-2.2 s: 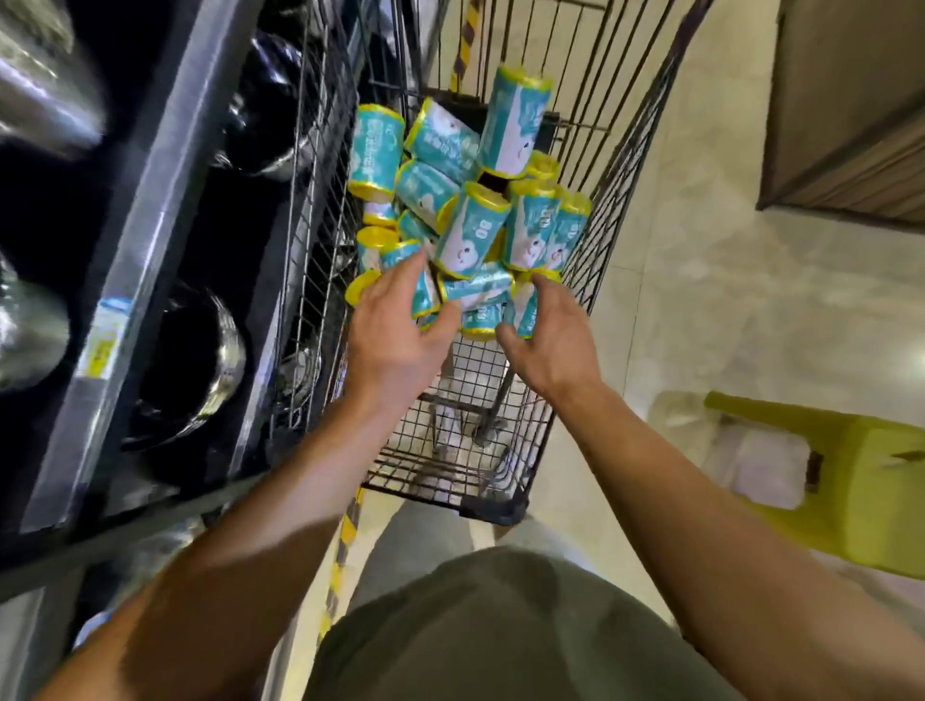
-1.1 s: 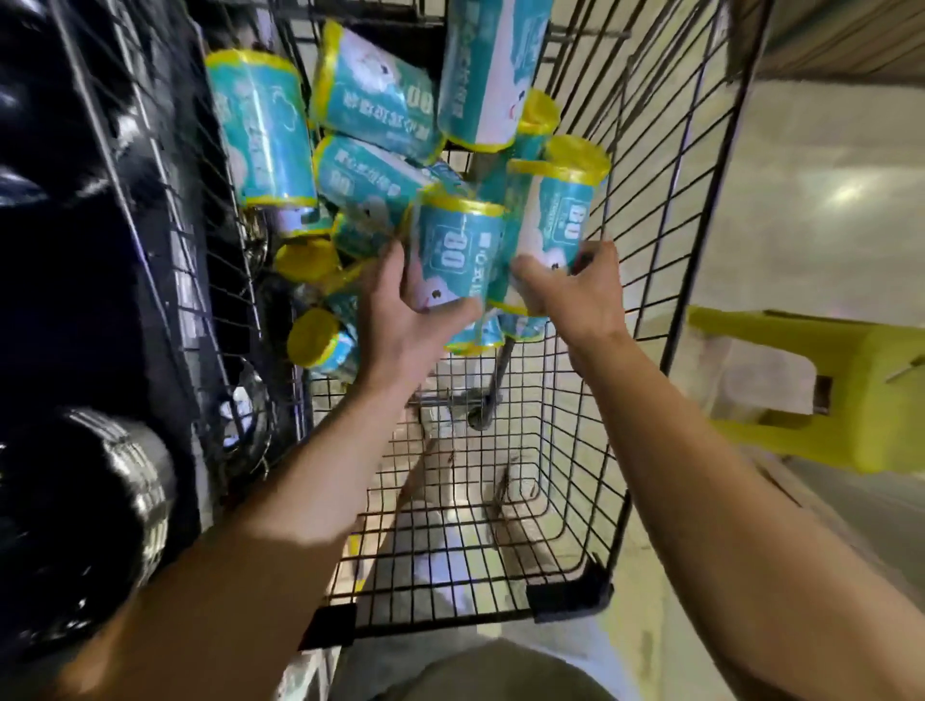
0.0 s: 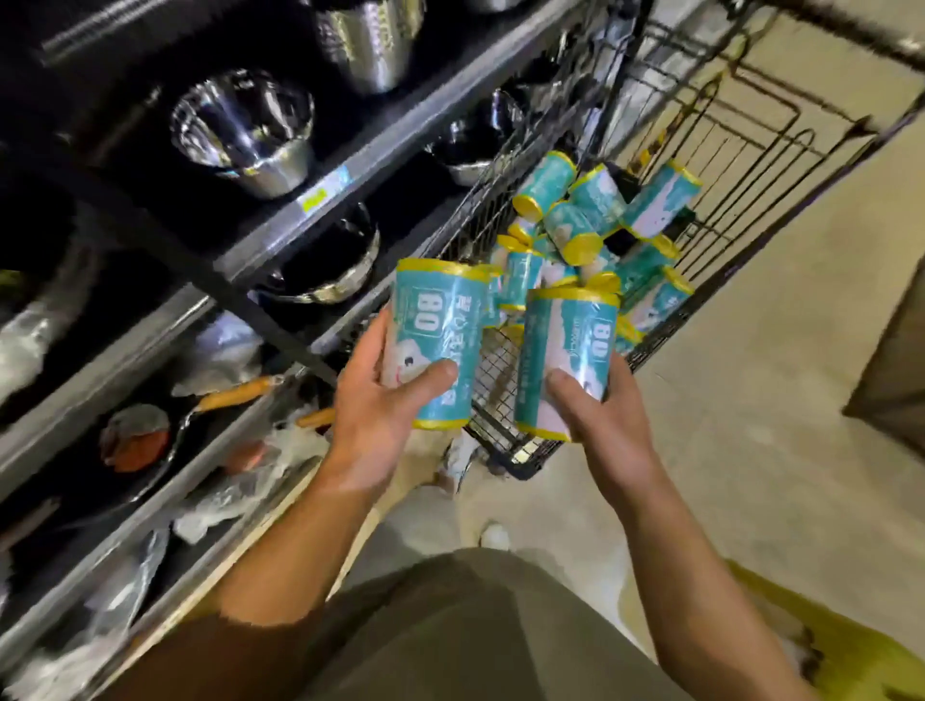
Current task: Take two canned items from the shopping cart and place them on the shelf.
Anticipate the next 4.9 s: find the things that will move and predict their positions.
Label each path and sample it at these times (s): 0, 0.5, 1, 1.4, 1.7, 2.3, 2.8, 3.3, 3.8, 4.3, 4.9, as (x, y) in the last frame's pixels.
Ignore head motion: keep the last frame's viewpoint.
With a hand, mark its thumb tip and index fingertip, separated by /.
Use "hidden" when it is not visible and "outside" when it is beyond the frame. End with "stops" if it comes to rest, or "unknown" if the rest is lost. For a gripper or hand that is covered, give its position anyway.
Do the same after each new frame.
teal roll with yellow ends: (437, 343) outside outside outside outside hidden outside outside outside outside hidden
teal roll with yellow ends: (567, 361) (214, 576) outside outside outside outside outside outside outside outside hidden
left hand: (465, 377)/(430, 311) outside outside outside outside outside outside outside outside outside outside
right hand: (548, 376)/(561, 348) (226, 593)/(219, 548) outside outside outside outside outside outside outside outside outside/(241, 700)

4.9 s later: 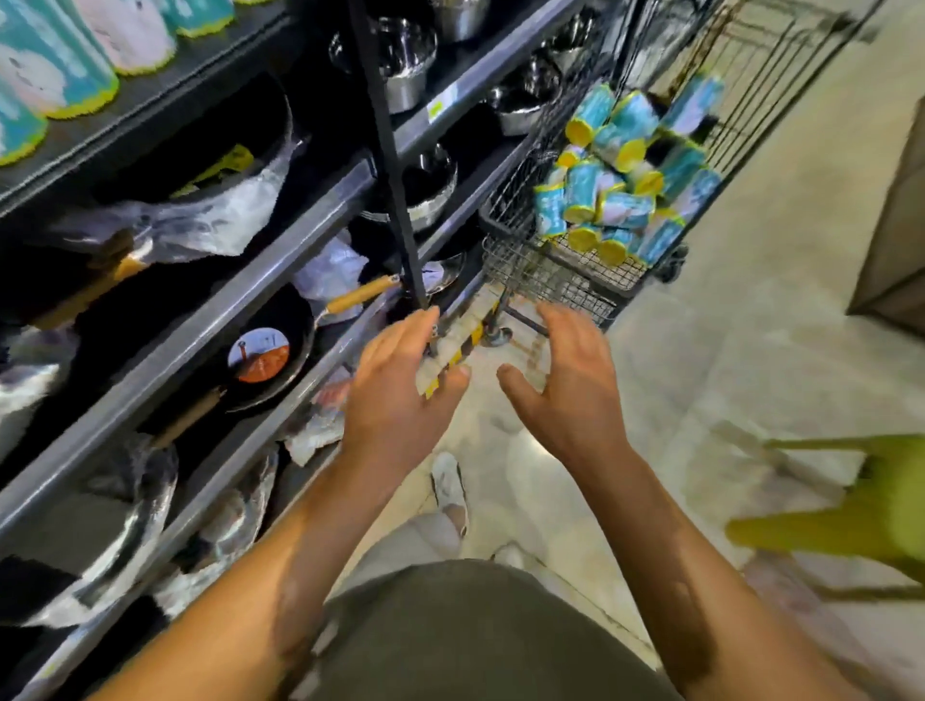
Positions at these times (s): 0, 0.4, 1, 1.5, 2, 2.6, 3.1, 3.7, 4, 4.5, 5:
teal roll with yellow ends: (582, 191) (582, 191) (582, 191) (582, 191) (578, 186) (577, 194) (608, 139) (632, 135) (586, 166) (367, 381) outside
teal roll with yellow ends: (626, 210) (626, 210) (626, 210) (626, 210) (620, 207) (624, 225) (650, 156) (693, 139) (646, 150) (441, 291) (206, 510)
left hand: (461, 362)/(432, 306) (568, 259)/(554, 222) (614, 211)/(604, 181) (624, 152)/(611, 132) (590, 184)/(569, 180) (597, 193)/(565, 190) (636, 114)/(618, 123) (674, 127)/(635, 108) (630, 152)/(582, 138) (402, 365)/(339, 357) outside
right hand: (503, 365)/(537, 312) (596, 295)/(635, 257) (649, 219)/(682, 197) (650, 159)/(668, 159) (625, 191)/(621, 216) (628, 199)/(625, 216) (653, 120)/(651, 141) (699, 111)/(697, 109) (653, 125)/(638, 117) (429, 305)/(421, 262) (176, 574)/(149, 500)

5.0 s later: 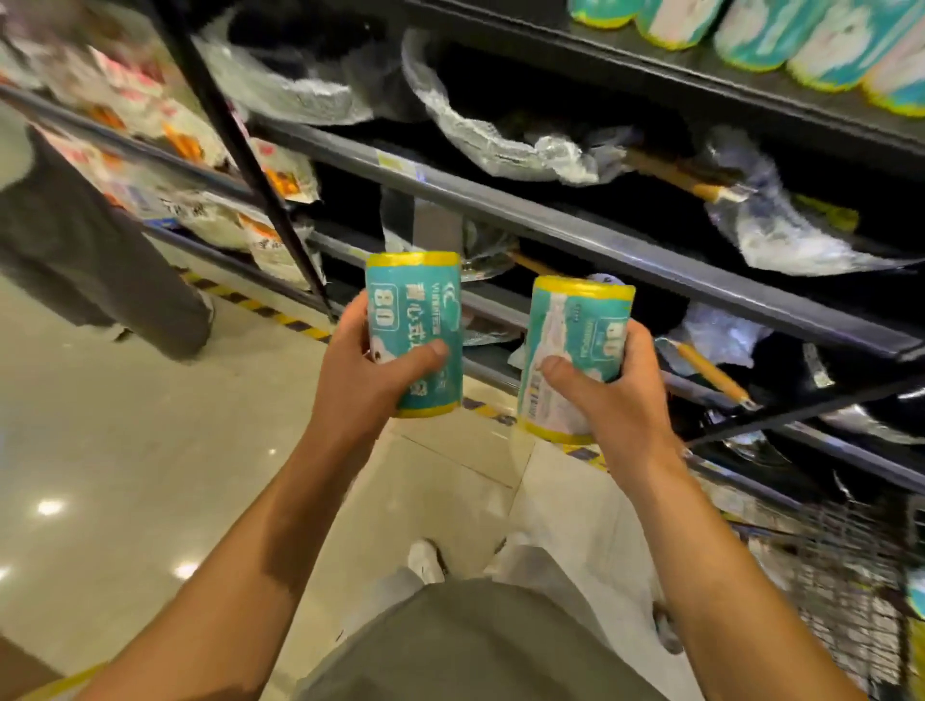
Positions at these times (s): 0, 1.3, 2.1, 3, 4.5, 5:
teal roll with yellow ends: (415, 332) outside outside outside outside outside
teal roll with yellow ends: (574, 358) outside outside outside outside outside
left hand: (439, 355)/(414, 306) outside outside outside outside outside
right hand: (543, 364)/(585, 321) outside outside outside outside outside

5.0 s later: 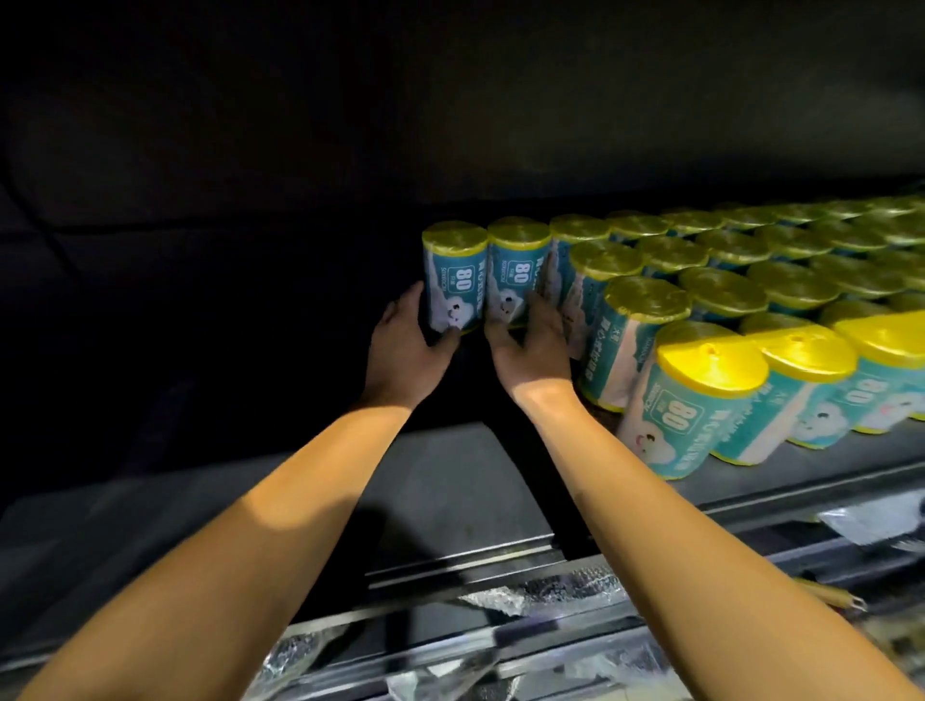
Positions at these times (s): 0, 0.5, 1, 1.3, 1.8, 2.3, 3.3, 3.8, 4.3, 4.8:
left hand: (454, 329)/(416, 283) (577, 548)/(553, 461) outside outside outside outside outside outside outside outside
right hand: (493, 318)/(522, 294) (628, 569)/(657, 490) outside outside outside outside outside outside outside outside

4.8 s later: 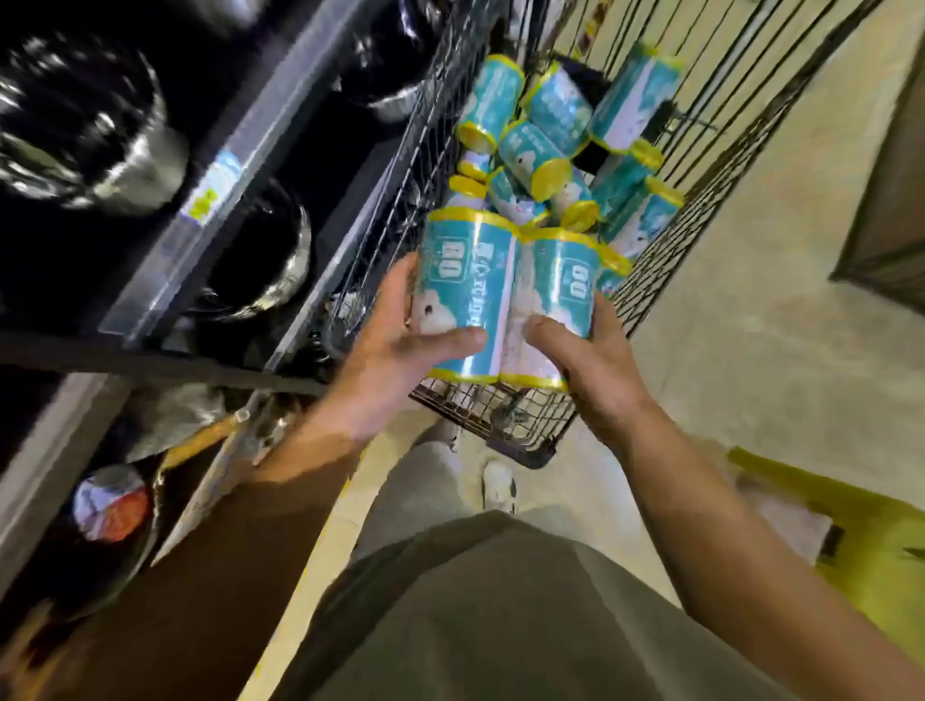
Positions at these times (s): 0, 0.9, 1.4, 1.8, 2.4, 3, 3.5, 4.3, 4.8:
teal roll with yellow ends: (465, 295) outside outside hidden hidden hidden hidden hidden hidden
teal roll with yellow ends: (551, 308) outside outside outside hidden hidden hidden hidden hidden
left hand: (484, 350)/(449, 269) outside outside outside unknown
right hand: (522, 331)/(539, 293) outside outside outside unknown

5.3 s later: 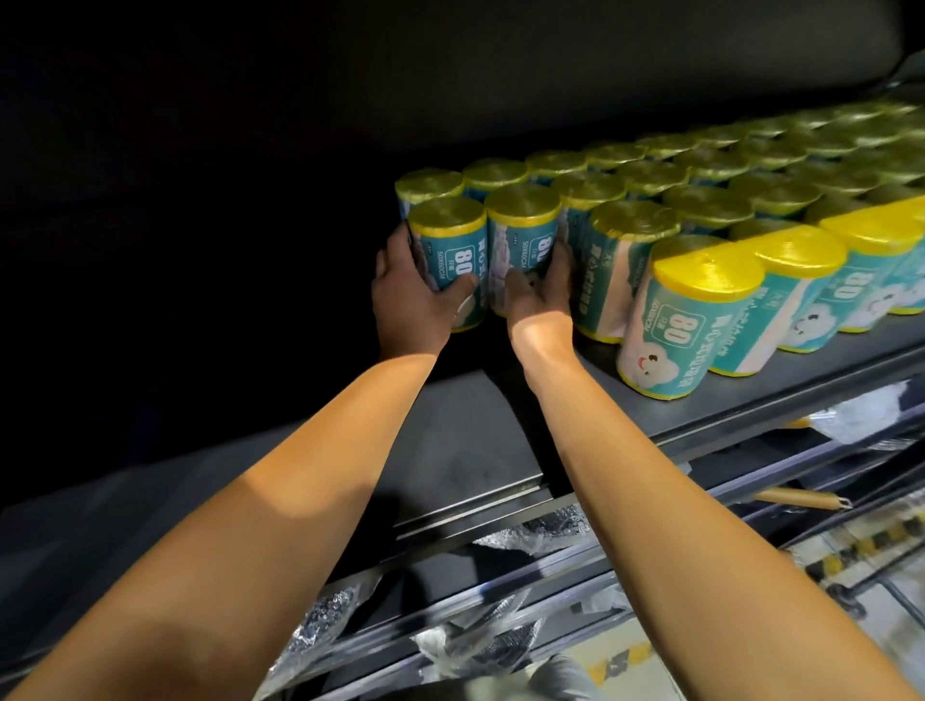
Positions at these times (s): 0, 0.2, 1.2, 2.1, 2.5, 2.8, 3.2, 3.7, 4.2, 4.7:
left hand: (473, 280)/(407, 223) (472, 281)/(405, 223) (479, 376)/(440, 326) outside outside outside outside outside outside outside
right hand: (502, 271)/(553, 236) (504, 272)/(550, 235) (534, 375)/(557, 321) outside outside outside outside outside outside outside

